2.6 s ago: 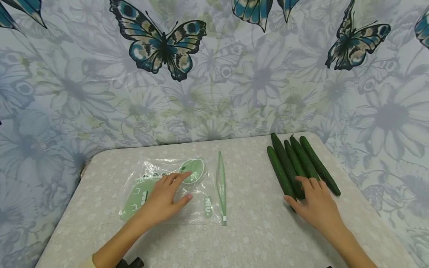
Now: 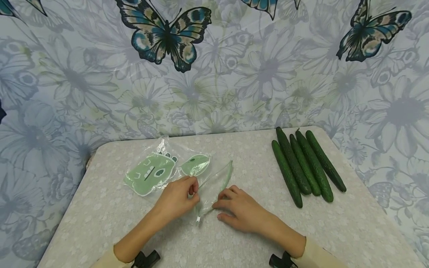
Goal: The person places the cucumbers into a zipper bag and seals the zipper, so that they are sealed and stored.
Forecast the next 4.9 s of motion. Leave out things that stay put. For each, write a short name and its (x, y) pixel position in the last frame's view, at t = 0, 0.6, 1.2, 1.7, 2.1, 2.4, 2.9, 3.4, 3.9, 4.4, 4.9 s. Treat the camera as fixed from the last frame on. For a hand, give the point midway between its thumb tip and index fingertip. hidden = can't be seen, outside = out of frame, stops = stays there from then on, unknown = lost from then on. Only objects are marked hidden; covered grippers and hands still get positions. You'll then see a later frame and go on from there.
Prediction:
clear zipper bag with green cartoon print: (180, 177) (180, 177) (180, 177) (180, 176) (180, 176) (180, 178) (180, 178) (174, 170) (172, 167) stops
left hand: (189, 194) (191, 196) (185, 193) (186, 189) (188, 199) (196, 206) (192, 210) (183, 197) (180, 189) (186, 185) (185, 182)
right hand: (209, 212) (210, 212) (210, 213) (210, 213) (211, 213) (211, 214) (211, 212) (223, 200) (268, 187) (288, 190) (287, 189)

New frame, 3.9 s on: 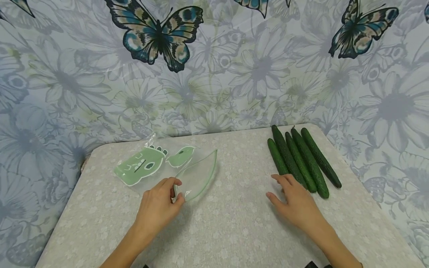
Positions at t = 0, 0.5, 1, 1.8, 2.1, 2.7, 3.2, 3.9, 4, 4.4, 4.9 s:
green cucumber: (282, 170) (282, 170) (283, 171) (291, 159) (291, 159) (287, 162) (268, 166) (246, 165) (242, 164) (232, 159) (217, 156)
left hand: (175, 190) (182, 186) (180, 183) (180, 183) (180, 183) (182, 182) (185, 180) (187, 179) stops
right hand: (264, 185) (284, 188) (283, 187) (302, 165) (298, 167) (295, 167) (278, 170) (256, 167) (253, 166) (242, 161) (228, 157)

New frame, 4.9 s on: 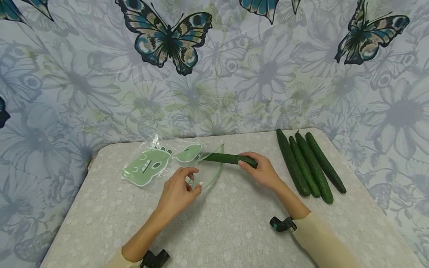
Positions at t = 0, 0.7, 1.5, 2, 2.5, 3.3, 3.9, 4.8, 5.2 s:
clear zipper bag with green cartoon print: (172, 165) (174, 167) (174, 167) (173, 168) (175, 170) (172, 176) stops
green cucumber: (223, 158) (210, 158) (204, 159) (203, 160) (198, 155) (192, 158) stops
left hand: (194, 179) (197, 181) (198, 182) (199, 180) (204, 183) stops
right hand: (233, 159) (220, 158) (215, 161) (214, 163) (207, 158) (206, 163) (210, 162) (240, 170) (282, 175)

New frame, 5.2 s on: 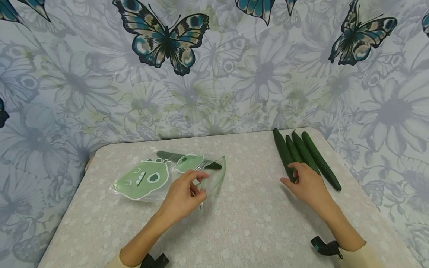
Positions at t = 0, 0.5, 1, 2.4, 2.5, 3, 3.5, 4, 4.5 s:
green cucumber: (288, 160) (288, 160) (291, 159) (287, 163) (285, 165) (274, 174) (258, 177) (242, 175) (227, 171)
right hand: (279, 173) (290, 180) (292, 178) (303, 171) (301, 173) (294, 178) (279, 178) (263, 175) (247, 171)

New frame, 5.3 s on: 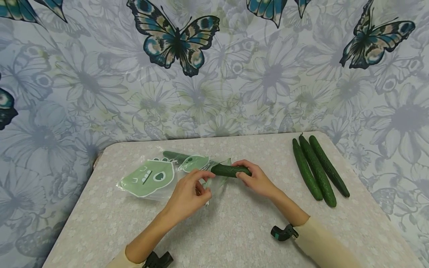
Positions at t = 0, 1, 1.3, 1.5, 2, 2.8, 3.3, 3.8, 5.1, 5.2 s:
green cucumber: (212, 169) (197, 166) (194, 166) (193, 166) (186, 166) stops
right hand: (229, 170) (215, 170) (220, 171) (217, 170) (208, 172) (219, 170) (246, 179) (285, 177) (309, 182) (313, 177)

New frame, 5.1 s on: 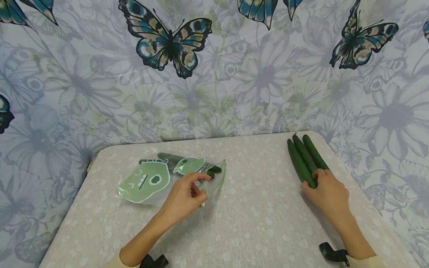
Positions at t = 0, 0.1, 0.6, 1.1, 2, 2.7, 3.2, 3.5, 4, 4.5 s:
green cucumber: (302, 166) (303, 164) (304, 158) (305, 157) (289, 167) (272, 176) (263, 177) (253, 177) (234, 178) (220, 177)
right hand: (304, 180) (308, 175) (309, 165) (310, 164) (299, 173) (285, 180) (278, 180) (268, 180) (251, 180) (236, 177)

